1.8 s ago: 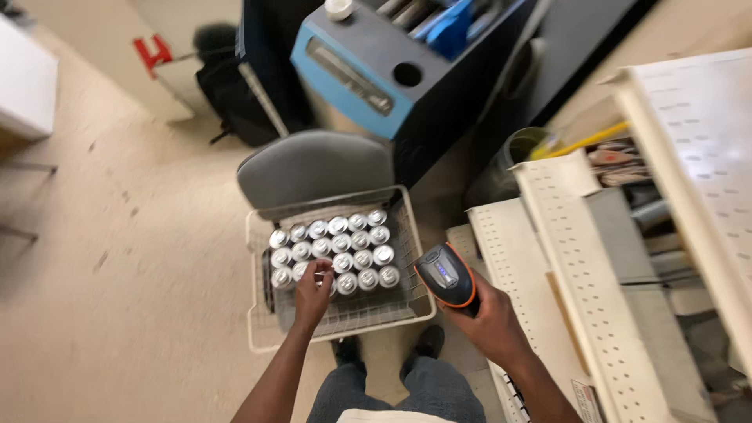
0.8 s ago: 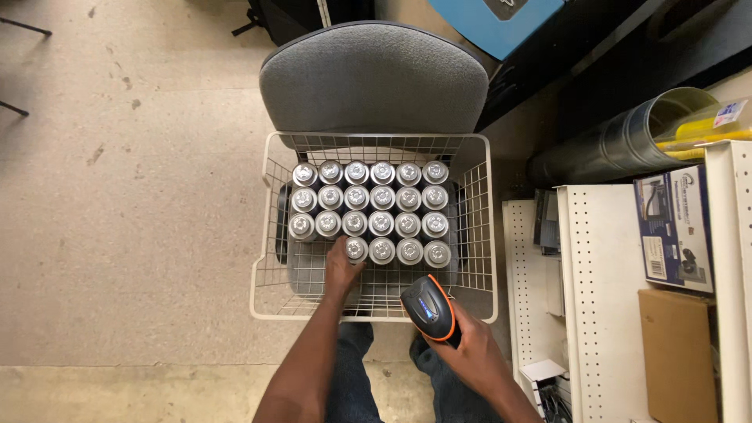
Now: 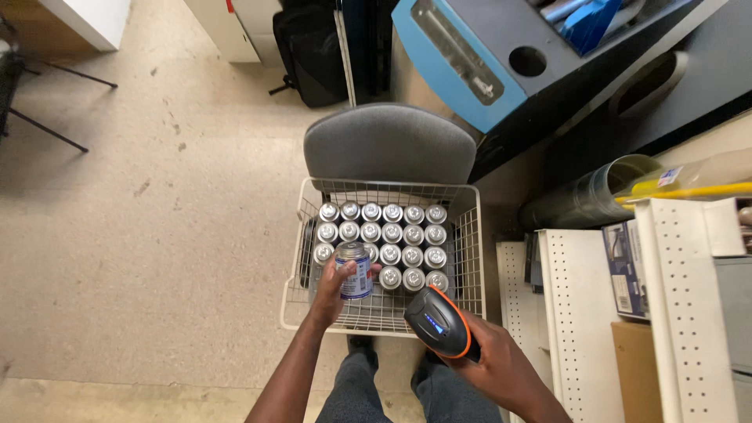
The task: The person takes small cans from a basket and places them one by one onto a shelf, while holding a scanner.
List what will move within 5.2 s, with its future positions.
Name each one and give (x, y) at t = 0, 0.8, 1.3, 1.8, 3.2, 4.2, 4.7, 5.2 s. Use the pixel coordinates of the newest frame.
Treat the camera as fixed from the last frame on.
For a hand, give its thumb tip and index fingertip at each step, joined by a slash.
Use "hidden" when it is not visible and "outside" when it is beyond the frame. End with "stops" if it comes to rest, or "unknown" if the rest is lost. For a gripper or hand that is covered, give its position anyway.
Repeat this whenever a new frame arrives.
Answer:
black and orange barcode scanner: (441, 324) (488, 350) (525, 365) outside outside outside (529, 341) (457, 332)
small can with silver lid: (354, 270) (371, 277) (401, 269) (686, 300) outside outside stops
left hand: (356, 265)/(357, 250) (368, 260)/(382, 263) (407, 256)/(404, 238) (715, 327)/(717, 270) outside (607, 231)/(616, 217) (394, 293)/(387, 277) (388, 296)/(376, 273)
right hand: (435, 355)/(435, 312) (496, 382)/(476, 342) (506, 395)/(510, 325) outside outside outside (520, 376)/(527, 339) (454, 359)/(459, 324)

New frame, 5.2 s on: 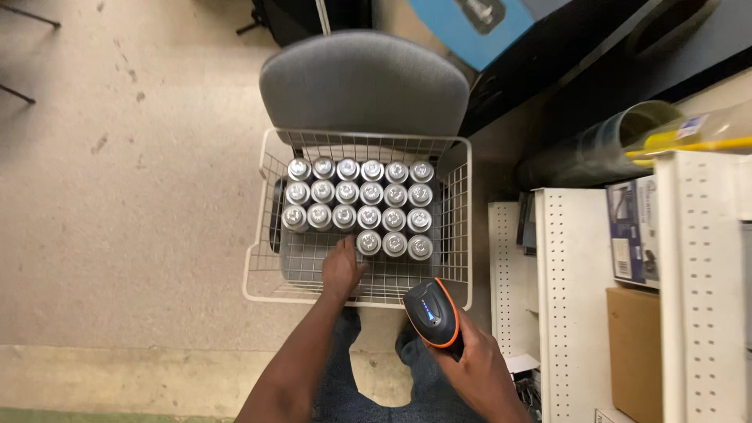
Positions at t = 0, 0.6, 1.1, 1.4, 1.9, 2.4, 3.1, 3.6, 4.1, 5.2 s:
black and orange barcode scanner: (434, 315) (434, 303) (444, 326) (459, 330) (461, 352) (463, 383) outside outside outside outside
small can with silver lid: (369, 243) (360, 244) (324, 240) (310, 246) (305, 249) (317, 257) outside outside outside hidden
left hand: (364, 266)/(352, 242) (374, 257)/(358, 234) (333, 227)/(331, 196) (327, 216)/(331, 191) (323, 208)/(319, 173) (332, 210)/(332, 169) outside outside outside outside
right hand: (428, 346)/(436, 305) (425, 330)/(433, 290) (445, 371)/(439, 313) (472, 383)/(456, 326) (492, 405)/(457, 342) outside/(460, 372) outside outside outside outside

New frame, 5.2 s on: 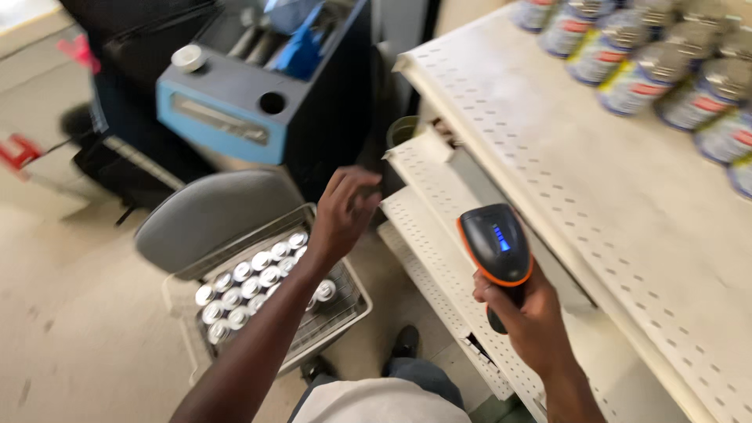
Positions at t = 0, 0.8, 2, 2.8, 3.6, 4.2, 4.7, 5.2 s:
black and orange barcode scanner: (496, 247) (348, 311) (326, 314) (281, 327) (279, 332) (461, 288) (724, 283) outside
small can with silver lid: (301, 303) (301, 303) (265, 309) (215, 321) (207, 314) (319, 255) (595, 169) (670, 137)
left hand: (378, 197)/(381, 184) (314, 325)/(300, 313) (265, 308)/(258, 298) (194, 309)/(213, 299) (195, 301)/(215, 292) (332, 253)/(329, 224) (598, 184)/(592, 129) (664, 152)/(685, 96)
right hand: (483, 285)/(484, 274) (346, 334)/(348, 304) (330, 339)/(320, 304) (296, 343)/(279, 324) (291, 351)/(276, 324) (444, 322)/(461, 288) (678, 302)/(691, 304) outside

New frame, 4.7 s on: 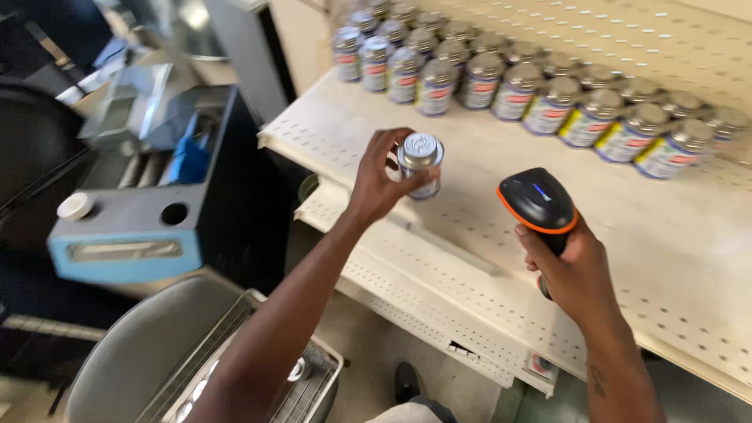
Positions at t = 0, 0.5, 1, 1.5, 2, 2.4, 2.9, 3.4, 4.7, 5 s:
black and orange barcode scanner: (538, 204) (597, 184) (583, 182) (499, 207) (350, 292) (330, 341) (334, 352) (322, 346) (280, 389) (296, 376)
small can with silver lid: (419, 165) (468, 122) (464, 107) (466, 98) stops
small can with silver lid: (295, 369) (295, 369) (295, 369) (295, 369) (295, 369) (295, 369) (303, 365) (271, 383) outside (215, 401)
left hand: (430, 174)/(412, 138) (478, 131)/(468, 91) (479, 116)/(464, 80) (381, 155)/(377, 140) (253, 368)/(249, 363) (299, 390)/(287, 387) (317, 368)/(291, 364) (272, 379)/(266, 374) (172, 421)/(183, 406) (197, 395)/(203, 372)
right hand: (519, 232)/(532, 229) (569, 202)/(580, 211) (560, 206)/(565, 205) (484, 232)/(487, 252) (348, 317)/(354, 297) (330, 364)/(329, 334) (334, 371)/(334, 348) (326, 364)/(320, 341) (310, 386)/(282, 387) (321, 391)/(299, 378)

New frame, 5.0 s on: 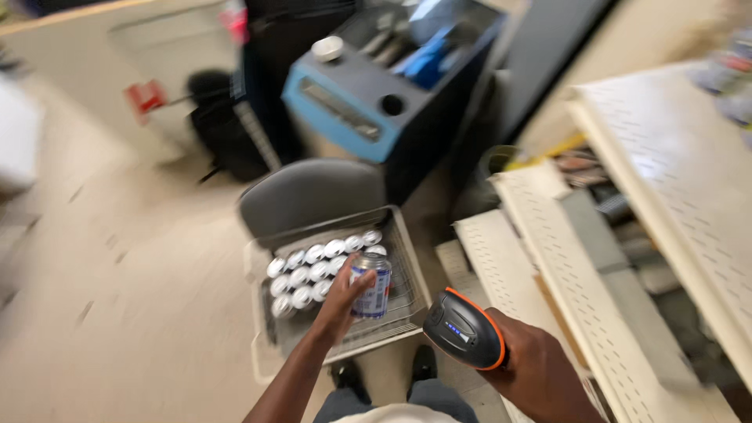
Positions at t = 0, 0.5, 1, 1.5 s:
black and orange barcode scanner: (465, 330) (741, 376) outside outside
small can with silver lid: (370, 286) (580, 271) outside outside
left hand: (371, 274)/(362, 253) (604, 291)/(605, 243) outside outside
right hand: (480, 361)/(470, 334) (702, 398)/(716, 386) outside outside

